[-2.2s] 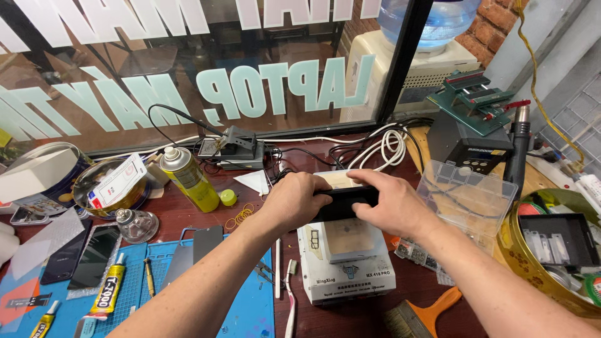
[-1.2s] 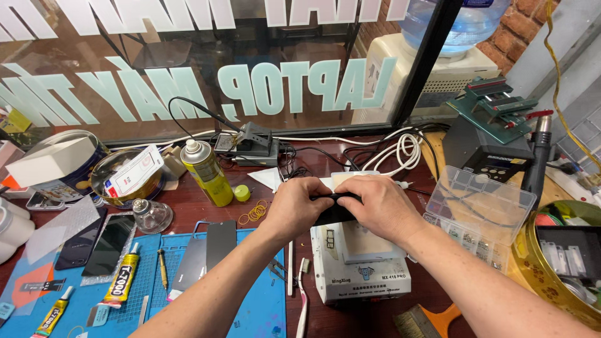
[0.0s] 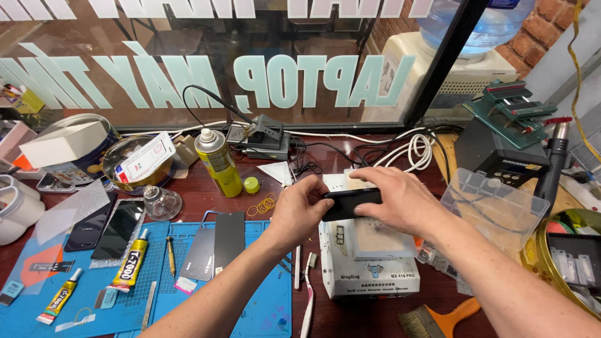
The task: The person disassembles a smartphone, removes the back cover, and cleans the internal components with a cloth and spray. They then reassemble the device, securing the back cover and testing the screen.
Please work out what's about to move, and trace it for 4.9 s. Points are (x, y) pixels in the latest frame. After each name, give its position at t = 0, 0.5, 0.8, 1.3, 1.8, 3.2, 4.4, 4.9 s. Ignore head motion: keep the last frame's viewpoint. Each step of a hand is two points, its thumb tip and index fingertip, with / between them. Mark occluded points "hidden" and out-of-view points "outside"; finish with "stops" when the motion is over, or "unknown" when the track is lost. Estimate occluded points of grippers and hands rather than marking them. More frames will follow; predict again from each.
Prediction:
black smartphone: (350, 204) (357, 197) (359, 170) (323, 170) (318, 160) (184, 185) (137, 176) (164, 174)
small white cleaning cloth: hidden hidden hidden hidden (346, 173) hidden (217, 131) (149, 159)
left hand: (331, 202)/(324, 197) (324, 192)/(321, 192) (320, 161)/(322, 167) (293, 119)/(335, 152) (277, 121)/(318, 143) (142, 170)/(200, 161) (107, 151)/(154, 154) (141, 140)/(169, 148)
right hand: (359, 209)/(352, 175) (377, 193)/(383, 160) (392, 156)/(388, 144) (347, 133)/(341, 127) (313, 161)/(316, 154) (282, 219)/(286, 212) (216, 130)/(214, 127) (151, 175)/(151, 169)

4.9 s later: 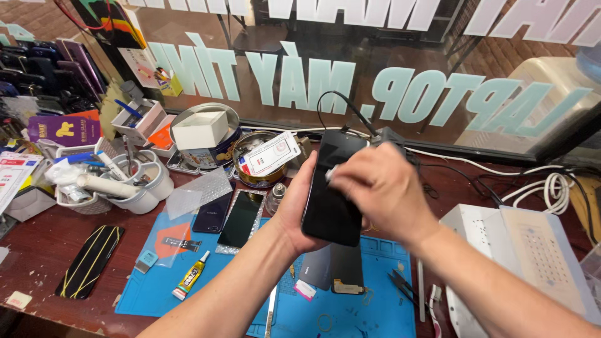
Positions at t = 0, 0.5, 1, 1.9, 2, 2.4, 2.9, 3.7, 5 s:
black smartphone: (334, 190) (362, 187) (368, 210) (363, 182) (360, 171) (358, 184) (364, 175) (354, 192) (367, 175)
small white cleaning cloth: (332, 175) (341, 192) (367, 145) (379, 140) (345, 176) (357, 177) (343, 198) (348, 181) (395, 136)
left hand: (312, 150)/(351, 166) (347, 143)/(385, 167) (355, 156)/(395, 191) (351, 135)/(390, 169) (340, 127)/(379, 151) (347, 134)/(380, 168) (345, 139)/(381, 175) (326, 132)/(378, 183) (366, 143)/(386, 167)
right hand: (332, 191)/(333, 185) (350, 195)/(352, 190) (367, 153)/(367, 146) (380, 135)/(380, 131) (352, 183)/(351, 176) (353, 171)/(353, 165) (350, 199)/(349, 190) (359, 176)/(354, 164) (397, 129)/(388, 129)

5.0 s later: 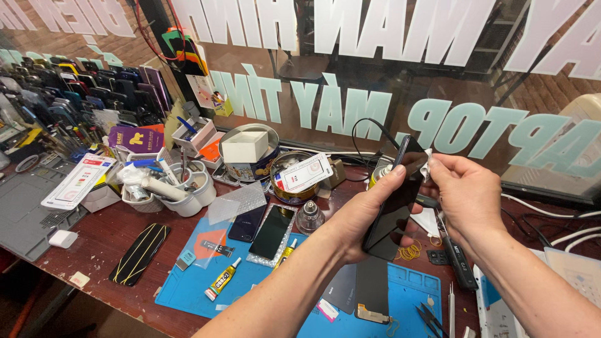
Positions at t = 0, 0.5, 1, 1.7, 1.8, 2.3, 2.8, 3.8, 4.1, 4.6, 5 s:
black smartphone: (396, 199) (399, 194) (377, 177) (355, 191) (356, 191) (351, 187) (341, 195) (417, 243) (485, 267) outside outside
small white cleaning cloth: (426, 165) (416, 173) (393, 188) (367, 202) (379, 203) (383, 197) (374, 212) hidden hidden (426, 282) (426, 282)
left hand: (396, 169)/(416, 194) (390, 161)/(417, 191) (358, 146)/(393, 175) (334, 166)/(371, 166) (334, 166)/(373, 169) (326, 165)/(368, 170) (313, 173)/(350, 179) (409, 205)/(425, 228) (454, 256)/(467, 263) (550, 293)/(564, 302) (569, 325)/(551, 311)
right hand: (428, 159)/(420, 158) (418, 170)/(415, 173) (400, 181)/(399, 185) (372, 211)/(372, 199) (380, 213)/(381, 202) (392, 205)/(391, 199) (381, 222)/(381, 215) (424, 242)/(413, 242) (510, 273)/(488, 269) outside outside

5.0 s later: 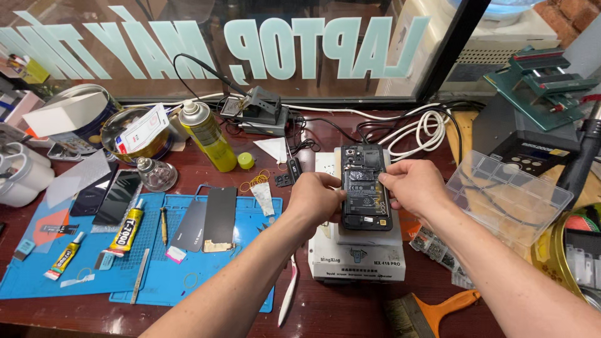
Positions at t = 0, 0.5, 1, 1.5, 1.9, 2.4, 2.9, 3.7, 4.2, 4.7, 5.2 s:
gold precision screwdriver: (164, 226) (164, 226) (164, 226) (154, 227) (239, 161) (385, 134) (407, 148) (391, 118) (389, 122) (370, 118) (358, 133)
left hand: (347, 192)/(343, 186) (279, 202)/(274, 197) (265, 224)/(264, 224) (155, 236)/(147, 236) (243, 176)/(244, 172) (310, 180)/(309, 178) (318, 169)/(319, 166) (337, 150)/(339, 143) (340, 148)/(345, 142) (343, 151)/(346, 130) (323, 176)/(351, 132)
right hand: (381, 175)/(380, 177) (384, 161)/(372, 157) (300, 192)/(293, 184) (254, 192)/(251, 189) (238, 173)/(241, 162) (383, 130)/(391, 123) (403, 145)/(414, 136) (383, 117)/(416, 85) (381, 120)/(409, 89) (361, 125)/(370, 96) (352, 143)/(353, 114)

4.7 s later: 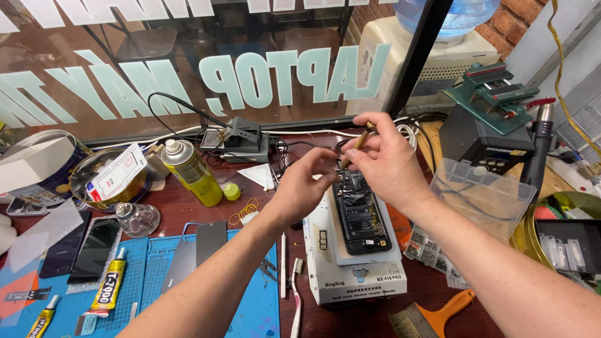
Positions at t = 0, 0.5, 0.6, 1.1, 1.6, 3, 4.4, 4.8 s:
gold precision screwdriver: (357, 145) (343, 155) (341, 155) (336, 159) (331, 167) (321, 160) (328, 162) (363, 152)
left hand: (333, 176)/(334, 155) (315, 201)/(339, 156) (315, 201)/(339, 157) (318, 202)/(336, 163) (307, 193)/(313, 189) (308, 202)/(312, 198) (307, 181)/(307, 172) (320, 183)/(320, 179)
right hand: (349, 151)/(355, 123) (341, 168)/(340, 140) (341, 171)/(340, 143) (337, 174)/(343, 150) (345, 175)/(336, 167) (336, 171)/(338, 157) (342, 174)/(334, 153) (367, 152)/(365, 135)

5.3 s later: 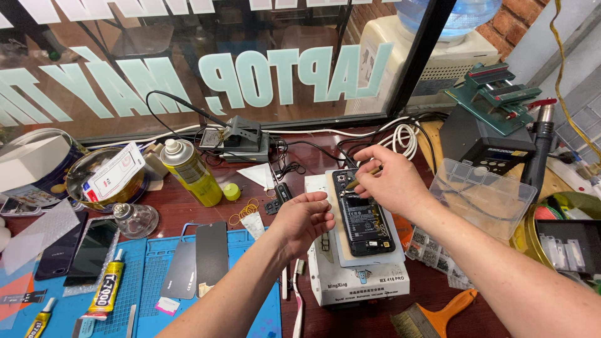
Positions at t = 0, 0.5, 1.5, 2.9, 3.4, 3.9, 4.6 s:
gold precision screwdriver: (363, 178) (364, 177) (345, 181) (340, 177) (341, 178) (346, 176) (374, 160)
left hand: (326, 202)/(326, 197) (326, 208)/(326, 202) (337, 212)/(338, 193) (343, 213)/(341, 189) stops
right hand: (360, 175)/(355, 160) (360, 174)/(357, 158) (339, 170)/(344, 163) (340, 172)/(326, 163) (342, 170)/(334, 164) (346, 178)/(330, 168) (373, 165)/(361, 149)

